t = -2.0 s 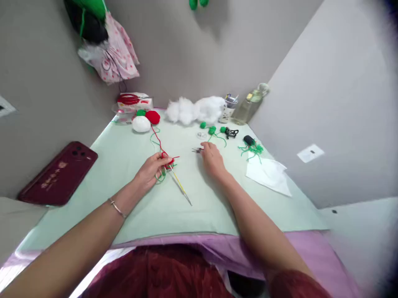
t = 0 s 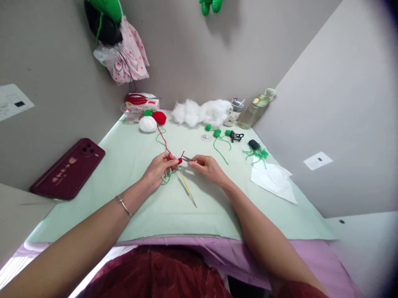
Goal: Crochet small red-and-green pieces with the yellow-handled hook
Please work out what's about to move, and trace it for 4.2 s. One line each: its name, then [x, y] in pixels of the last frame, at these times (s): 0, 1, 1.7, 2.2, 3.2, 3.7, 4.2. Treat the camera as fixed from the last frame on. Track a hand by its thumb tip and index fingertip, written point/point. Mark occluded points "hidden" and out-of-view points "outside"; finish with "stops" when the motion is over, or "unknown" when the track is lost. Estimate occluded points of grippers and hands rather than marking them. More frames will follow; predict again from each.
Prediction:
small thread snips: [190, 160] [200, 162] stops
yellow-handled crochet hook: [187, 187] [189, 172] [208, 155] [200, 145] hidden hidden hidden
small red crochet piece: [178, 162] [178, 159] [182, 158] [178, 150] [346, 127] [372, 167] hidden
left hand: [182, 161]/[173, 159] [178, 154]/[181, 152] [190, 161]/[186, 156] [180, 147]/[176, 140] [140, 149]/[152, 145] [170, 154]/[176, 151] [172, 144]/[178, 146]
right hand: [188, 162]/[192, 168] [179, 168]/[174, 170] [189, 152]/[185, 156] [182, 140]/[178, 146] [343, 120]/[353, 128] [376, 151]/[357, 171] unknown

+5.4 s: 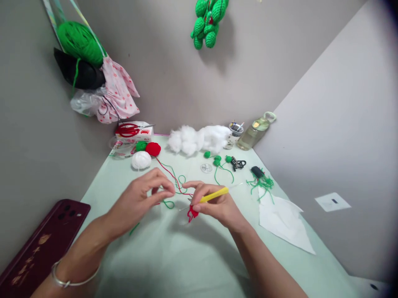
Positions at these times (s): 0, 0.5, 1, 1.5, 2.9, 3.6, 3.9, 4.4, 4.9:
yellow-handled crochet hook: [214, 195] [215, 201] [212, 206] [204, 213] [208, 202] [219, 216] [223, 217] [226, 213] [222, 220]
small red crochet piece: [193, 212] [201, 219] [196, 220] [182, 236] [188, 215] [195, 232] [199, 234] [199, 218] [193, 211]
left hand: [170, 187]/[170, 196] [159, 170]/[161, 167] [152, 167]/[149, 177] [175, 183]/[178, 192] [190, 196]/[188, 206] [188, 182]/[200, 177] [195, 193]/[198, 209] [189, 192]/[189, 183] [197, 204]/[193, 186]
right hand: [188, 212]/[192, 211] [200, 215]/[202, 213] [196, 216]/[199, 217] [181, 235]/[184, 231] [187, 209]/[189, 210] [193, 227]/[195, 226] [194, 228]/[197, 227] [198, 214]/[202, 214] [198, 207]/[197, 208]

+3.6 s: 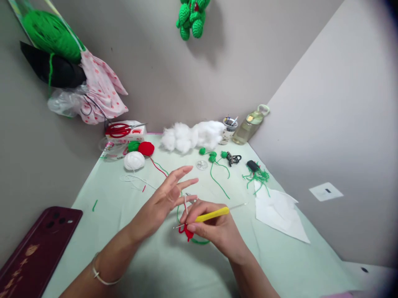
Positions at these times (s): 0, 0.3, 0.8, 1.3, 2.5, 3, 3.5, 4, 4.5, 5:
yellow-handled crochet hook: [212, 214] [217, 215] [219, 210] [216, 218] [214, 207] [212, 201] [222, 207] [223, 216] [219, 202] [217, 197]
small red crochet piece: [188, 233] [192, 234] [192, 217] [187, 210] [186, 203] [188, 206] [182, 207] [184, 209] [188, 209] [187, 207]
left hand: [179, 182]/[192, 175] [187, 193]/[191, 208] [183, 191]/[182, 182] [190, 203]/[187, 184] [188, 197]/[183, 181] [190, 201]/[185, 182] [185, 197]/[189, 186] [187, 201]/[191, 191] [192, 209]/[189, 190] [188, 202]/[192, 191]
right hand: [185, 228]/[188, 226] [187, 229]/[191, 227] [191, 213]/[196, 213] [192, 205]/[190, 207] [195, 205]/[190, 201] [197, 201]/[191, 199] [205, 202]/[197, 200] [203, 207]/[194, 204] [202, 201]/[196, 200] [205, 196]/[200, 198]

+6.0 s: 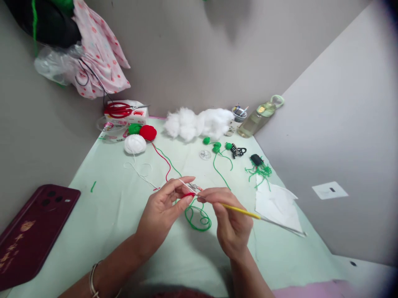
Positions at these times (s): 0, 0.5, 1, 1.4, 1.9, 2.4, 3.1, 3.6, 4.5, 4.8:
yellow-handled crochet hook: [241, 211] [241, 207] [241, 205] [238, 221] [230, 192] [228, 188] [211, 197] [213, 190] [220, 194] [218, 203]
small red crochet piece: [190, 196] [190, 196] [190, 196] [192, 196] [192, 204] [197, 208] [182, 202] [191, 202] [194, 195] [192, 194]
left hand: [194, 194]/[194, 182] [196, 195]/[193, 181] [194, 194]/[193, 179] [198, 197]/[195, 182] [191, 189]/[196, 183] [193, 189]/[206, 187] [194, 198]/[199, 186] [182, 182]/[188, 178] [195, 197]/[200, 180] [190, 195]/[200, 181]
right hand: [214, 202]/[203, 203] [216, 199]/[205, 200] [218, 199]/[206, 201] [207, 203]/[198, 201] [216, 193]/[207, 198] [218, 190]/[212, 199] [196, 197]/[189, 203] [197, 194]/[191, 203] [202, 191]/[194, 196] [200, 195]/[192, 194]

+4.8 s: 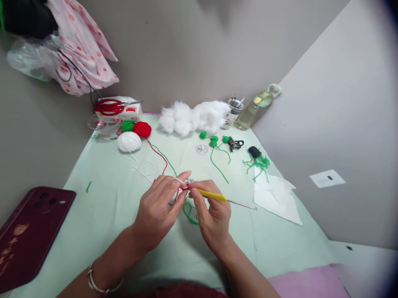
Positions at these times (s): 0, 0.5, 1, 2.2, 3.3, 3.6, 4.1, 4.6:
yellow-handled crochet hook: [213, 196] [219, 211] [227, 203] [229, 188] [227, 189] [225, 209] [227, 188] [226, 215]
small red crochet piece: [187, 189] [188, 191] [188, 195] [180, 193] [183, 195] [182, 193] [191, 196] [184, 194]
left hand: [185, 190]/[195, 176] [189, 190]/[187, 174] [190, 189]/[189, 170] [187, 191]/[190, 173] [184, 192]/[188, 176] [185, 191]/[187, 174] [189, 200]/[192, 176] [184, 190]/[187, 174]
right hand: [195, 189]/[186, 189] [198, 195]/[188, 188] [203, 195]/[194, 191] [211, 185]/[204, 186] [208, 188]/[198, 191] [201, 199]/[189, 197] [211, 189]/[202, 192] [199, 202]/[187, 200]

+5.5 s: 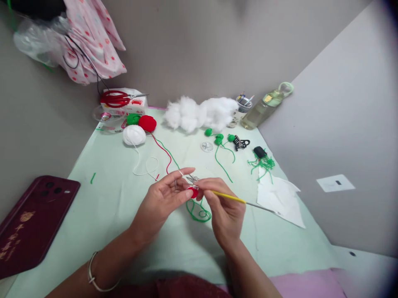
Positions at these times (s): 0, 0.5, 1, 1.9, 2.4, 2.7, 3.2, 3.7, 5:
yellow-handled crochet hook: [229, 197] [230, 189] [229, 186] [226, 188] [229, 180] [237, 188] [232, 216] [234, 198] [225, 186]
left hand: [195, 190]/[194, 172] [195, 186]/[194, 169] [193, 188]/[192, 166] [197, 193]/[192, 166] [195, 192]/[192, 167] [193, 191]/[191, 167] [192, 187]/[188, 165] [192, 188]/[189, 167] [195, 191]/[196, 172]
right hand: [203, 190]/[195, 188] [211, 186]/[203, 185] [211, 184]/[204, 185] [207, 186]/[200, 187] [217, 180]/[208, 186] [217, 188]/[206, 191] [204, 203]/[193, 198] [208, 192]/[197, 191] [206, 185]/[199, 185]

